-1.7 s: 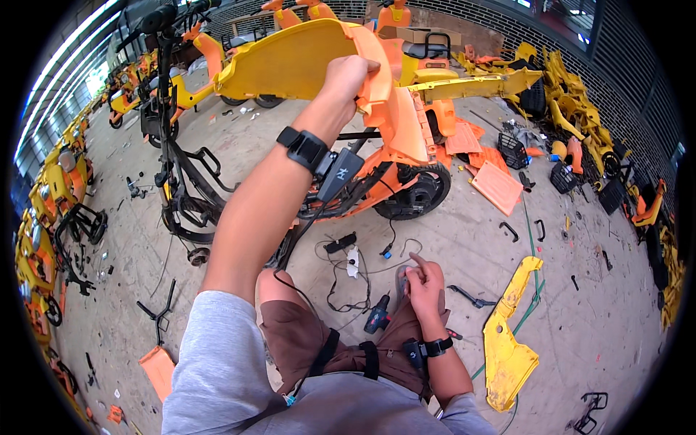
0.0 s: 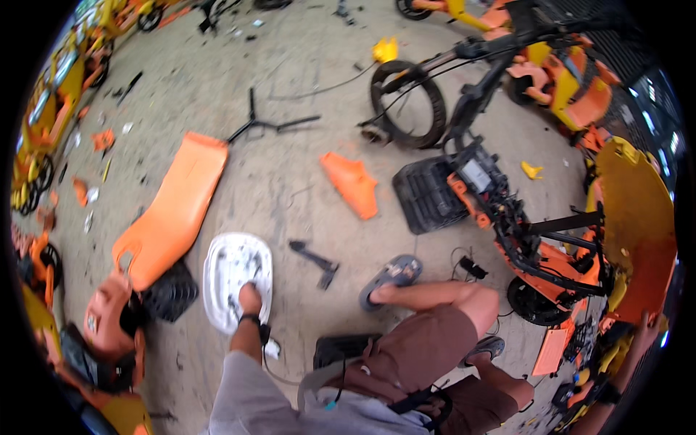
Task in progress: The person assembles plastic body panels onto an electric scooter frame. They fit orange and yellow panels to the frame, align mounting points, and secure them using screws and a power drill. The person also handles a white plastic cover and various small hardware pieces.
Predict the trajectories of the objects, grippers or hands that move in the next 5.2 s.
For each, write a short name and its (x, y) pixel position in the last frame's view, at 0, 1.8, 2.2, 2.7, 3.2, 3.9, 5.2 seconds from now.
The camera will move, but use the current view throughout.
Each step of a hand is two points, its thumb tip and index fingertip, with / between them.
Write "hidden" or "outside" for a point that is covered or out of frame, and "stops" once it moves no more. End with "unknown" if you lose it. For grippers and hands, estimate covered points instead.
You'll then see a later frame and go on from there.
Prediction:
yellow and orange body panel: (635, 228) hidden (636, 213) (646, 223) (646, 228) (661, 252) (662, 271)
thin metal screwdriver bit: hidden hidden hidden (296, 252) (531, 288) (659, 229) hidden
left hand: (250, 289)/(251, 286) (245, 277)/(242, 275) (237, 274)/(236, 276) (294, 262)/(292, 262) (524, 293)/(528, 286) (658, 224)/(655, 212) (661, 249)/(658, 224)

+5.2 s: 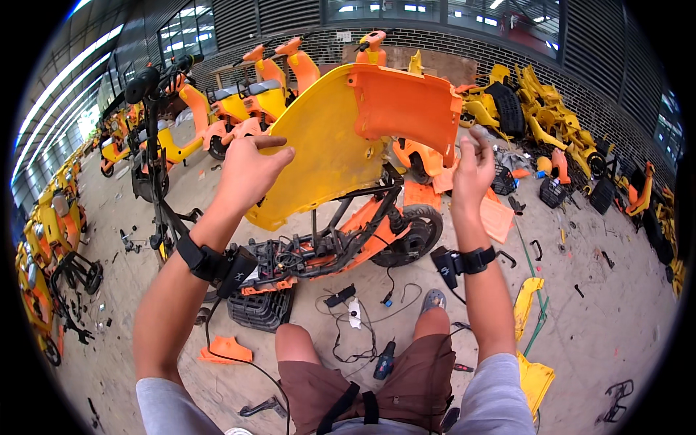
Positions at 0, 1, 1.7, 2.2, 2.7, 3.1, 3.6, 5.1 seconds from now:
yellow and orange body panel: (343, 133) (294, 125) (313, 120) (261, 132) (305, 124) (305, 113) (318, 111) (311, 111)
small dark screw: hidden hidden hidden hidden hidden (401, 185) (402, 164) (409, 152)
left hand: (290, 153)/(279, 144) (252, 63)/(255, 46) (262, 50)/(278, 47) (247, 31)/(260, 36) (259, 22)/(270, 25) (268, 16)/(276, 22) (285, 10)/(296, 16) (295, 7)/(302, 19)
right hand: (460, 142)/(463, 133) (434, 97)/(435, 95) (436, 90)/(438, 84) (483, 262)/(478, 246) (455, 259)/(444, 263) (413, 188)/(406, 188) (407, 170)/(401, 170) (412, 153)/(410, 155)

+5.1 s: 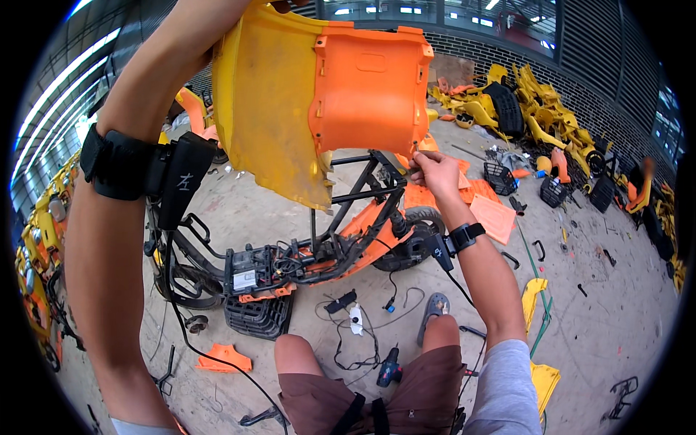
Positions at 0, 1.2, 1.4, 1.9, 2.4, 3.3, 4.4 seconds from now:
yellow and orange body panel: (313, 100) (316, 115) (318, 114) (328, 111) (328, 106) (325, 107) (332, 111)
left hand: outside outside outside outside outside outside (350, 5)/(352, 5)

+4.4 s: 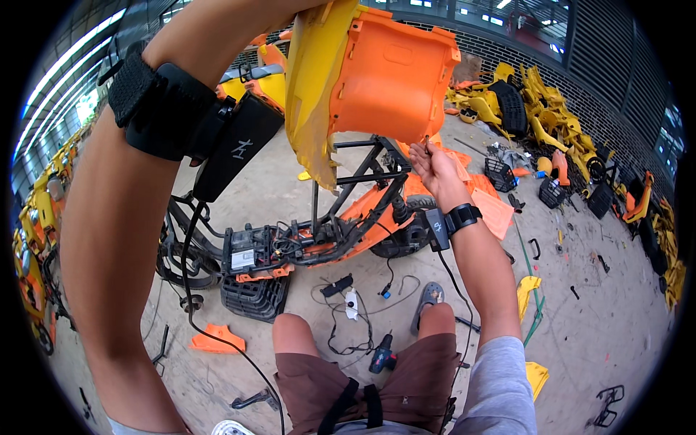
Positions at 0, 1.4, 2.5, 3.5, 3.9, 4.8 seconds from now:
yellow and orange body panel: (350, 85) (337, 77) (346, 80) (370, 89) (355, 85) (346, 94)
small dark screw: (426, 140) (412, 146) (420, 146) (430, 153) hidden hidden
left hand: outside outside outside outside outside (189, 35)/(206, 30)
right hand: (426, 140)/(414, 141) (432, 151)/(420, 153) (432, 149)/(426, 155) (433, 151)/(425, 150) (424, 152)/(415, 155) (407, 202)/(396, 201)

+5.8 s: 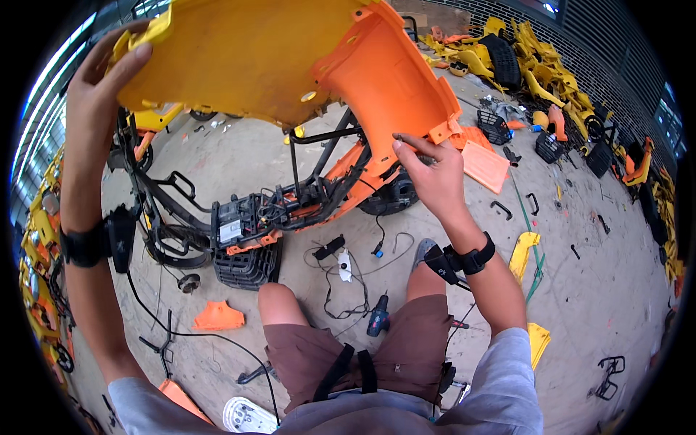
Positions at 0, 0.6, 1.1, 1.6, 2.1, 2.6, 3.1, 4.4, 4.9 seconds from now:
yellow and orange body panel: (294, 63) (285, 88) (289, 62) (279, 58) (278, 57) (264, 35) (271, 39) (285, 95) (286, 93)
thin metal screwdriver bit: hidden hidden hidden hidden hidden (334, 149) hidden (338, 117) (342, 116)
left hand: (139, 51)/(141, 28) (159, 83)/(110, 50) (395, 172)/(386, 136) (381, 180)/(366, 158) (368, 168)/(363, 153) (355, 137)/(347, 121) (326, 129)/(324, 133) (333, 125)/(331, 117) (337, 122)/(333, 116)
right hand: (402, 145)/(405, 133) (399, 159)/(402, 153) (394, 149)/(397, 144) (384, 162)/(389, 135) (380, 263)/(389, 236) (346, 166)/(359, 135) (350, 142)/(361, 116) (354, 134)/(364, 110) (356, 133)/(366, 110)

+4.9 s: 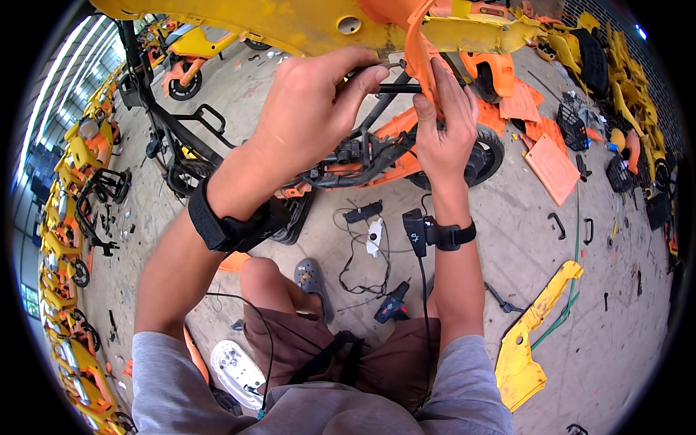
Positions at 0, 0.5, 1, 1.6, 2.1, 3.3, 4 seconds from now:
yellow and orange body panel: (310, 24) (310, 22) (313, 18) (309, 12) (313, 11) stops
thin metal screwdriver bit: (389, 66) (390, 67) (399, 67) (380, 68) (388, 66) (394, 67) (378, 74)
left hand: (378, 75)/(375, 65) (379, 75)/(378, 65) (389, 71)/(380, 70) (377, 67)/(363, 75) (376, 68)/(373, 91) (388, 70)/(378, 91) (368, 84)/(360, 77)

